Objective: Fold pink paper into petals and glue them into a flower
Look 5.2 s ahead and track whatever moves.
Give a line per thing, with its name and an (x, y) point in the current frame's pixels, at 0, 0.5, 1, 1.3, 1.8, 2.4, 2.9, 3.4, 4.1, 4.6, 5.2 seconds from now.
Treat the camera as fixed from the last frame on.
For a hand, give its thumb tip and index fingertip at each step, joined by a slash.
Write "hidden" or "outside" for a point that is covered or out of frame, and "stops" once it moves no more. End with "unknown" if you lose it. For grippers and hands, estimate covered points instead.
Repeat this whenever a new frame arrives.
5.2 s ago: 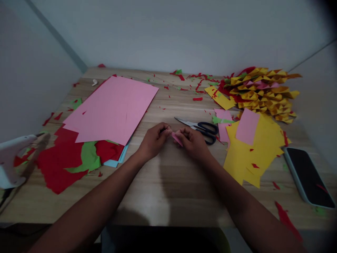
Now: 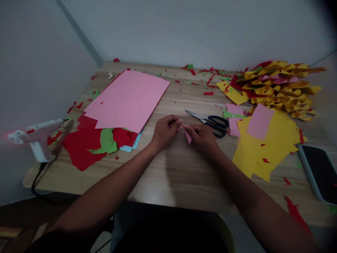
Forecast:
folded pink paper petal: (184, 129) (184, 128) (187, 129) (186, 123) (187, 124) (188, 124) (189, 124) (190, 123) (189, 125) (189, 127) (189, 120)
left hand: (182, 121)/(180, 127) (183, 120)/(180, 124) (187, 124)/(185, 129) (185, 124)/(182, 119) (184, 127)/(184, 118) (185, 128)/(186, 121) (184, 126)/(186, 123) (185, 128)/(188, 119) (188, 126)/(187, 119) (191, 128)/(186, 129) (183, 119)/(190, 115)
right hand: (183, 126)/(196, 138) (188, 124)/(198, 138) (186, 126)/(188, 133) (192, 121)/(192, 134) (183, 130)/(185, 128) (186, 127)/(188, 129) (187, 127)/(190, 126) (191, 124)/(192, 127) (193, 122)/(195, 128) (192, 124)/(194, 132) (185, 128)/(183, 123)

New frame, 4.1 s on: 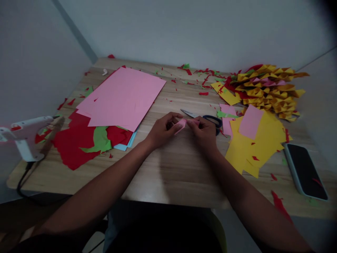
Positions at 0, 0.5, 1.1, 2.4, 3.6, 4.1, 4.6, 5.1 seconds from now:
folded pink paper petal: (184, 124) (184, 126) (185, 119) (185, 124) (183, 121) (182, 121) (177, 127) (177, 130)
left hand: (183, 125)/(183, 118) (186, 127)/(181, 128) (178, 118)/(185, 115) (186, 132)/(186, 121) (182, 126)/(183, 110) (186, 129)/(183, 118) (187, 134)/(184, 115) (179, 135)/(184, 116)
right hand: (188, 121)/(190, 127) (187, 123)/(189, 131) (180, 127)/(179, 122) (183, 129)/(186, 127) (180, 133)/(183, 134) (182, 131)/(181, 130) (183, 127)/(183, 123) (179, 131)/(179, 126)

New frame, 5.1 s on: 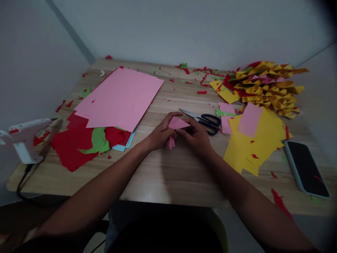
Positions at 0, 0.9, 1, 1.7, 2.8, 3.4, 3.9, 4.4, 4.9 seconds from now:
folded pink paper petal: (175, 129) (173, 133) (174, 132) (176, 134) (177, 125) (178, 123) (179, 119) (176, 116) (177, 115)
left hand: (176, 133)/(181, 115) (177, 133)/(186, 121) (177, 131)/(185, 122) unknown
right hand: (176, 130)/(176, 125) (175, 131)/(175, 129) (175, 130)/(175, 127) (179, 131)/(176, 127) (181, 124)/(184, 129) (181, 123)/(184, 129) (184, 121)/(187, 127) (191, 115)/(196, 115) (177, 125)/(178, 127)

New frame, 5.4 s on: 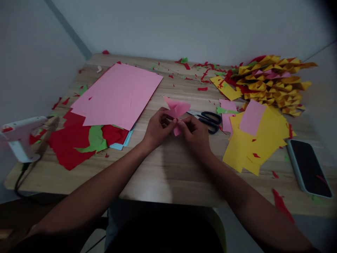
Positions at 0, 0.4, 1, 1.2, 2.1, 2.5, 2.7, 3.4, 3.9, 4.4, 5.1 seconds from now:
folded pink paper petal: (176, 113) (180, 117) (180, 115) (179, 113) (178, 117) (178, 114) (180, 115) (179, 113) (181, 114) (185, 111) (181, 121)
left hand: (178, 121)/(173, 118) (178, 122)/(174, 124) (176, 120)/(173, 120) (177, 119)/(173, 119) (179, 119)/(175, 120) (177, 117)/(173, 113) (178, 118)/(174, 118) (180, 121)/(177, 118) (181, 120)/(177, 118) (182, 121)/(177, 119) (163, 116)/(161, 125)
right hand: (178, 122)/(180, 127) (179, 123)/(179, 127) (181, 120)/(182, 122) (183, 119)/(185, 124) (182, 119)/(183, 127) (180, 120)/(181, 124) (173, 124)/(177, 127) (179, 120)/(183, 125) (181, 118)/(184, 124) (180, 119)/(183, 125) (198, 113)/(186, 116)

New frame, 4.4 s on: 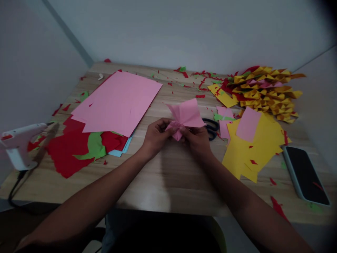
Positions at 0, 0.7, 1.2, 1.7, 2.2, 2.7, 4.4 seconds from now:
folded pink paper petal: (184, 119) (180, 128) (180, 133) (176, 134) (170, 118) (177, 119) (171, 150)
white hot glue gun: (19, 142) (19, 142) (19, 142) (19, 142) (19, 142) (19, 142) outside
left hand: (180, 129)/(176, 126) (163, 123)/(161, 132) (178, 132)/(176, 125) (178, 133)/(177, 117) (171, 118)/(170, 114) (176, 123)/(176, 119) outside
right hand: (179, 127)/(182, 132) (196, 121)/(185, 123) (186, 124)/(191, 113) (185, 125)/(188, 116) (175, 131)/(175, 126) (181, 127)/(182, 128) (187, 149)/(191, 136)

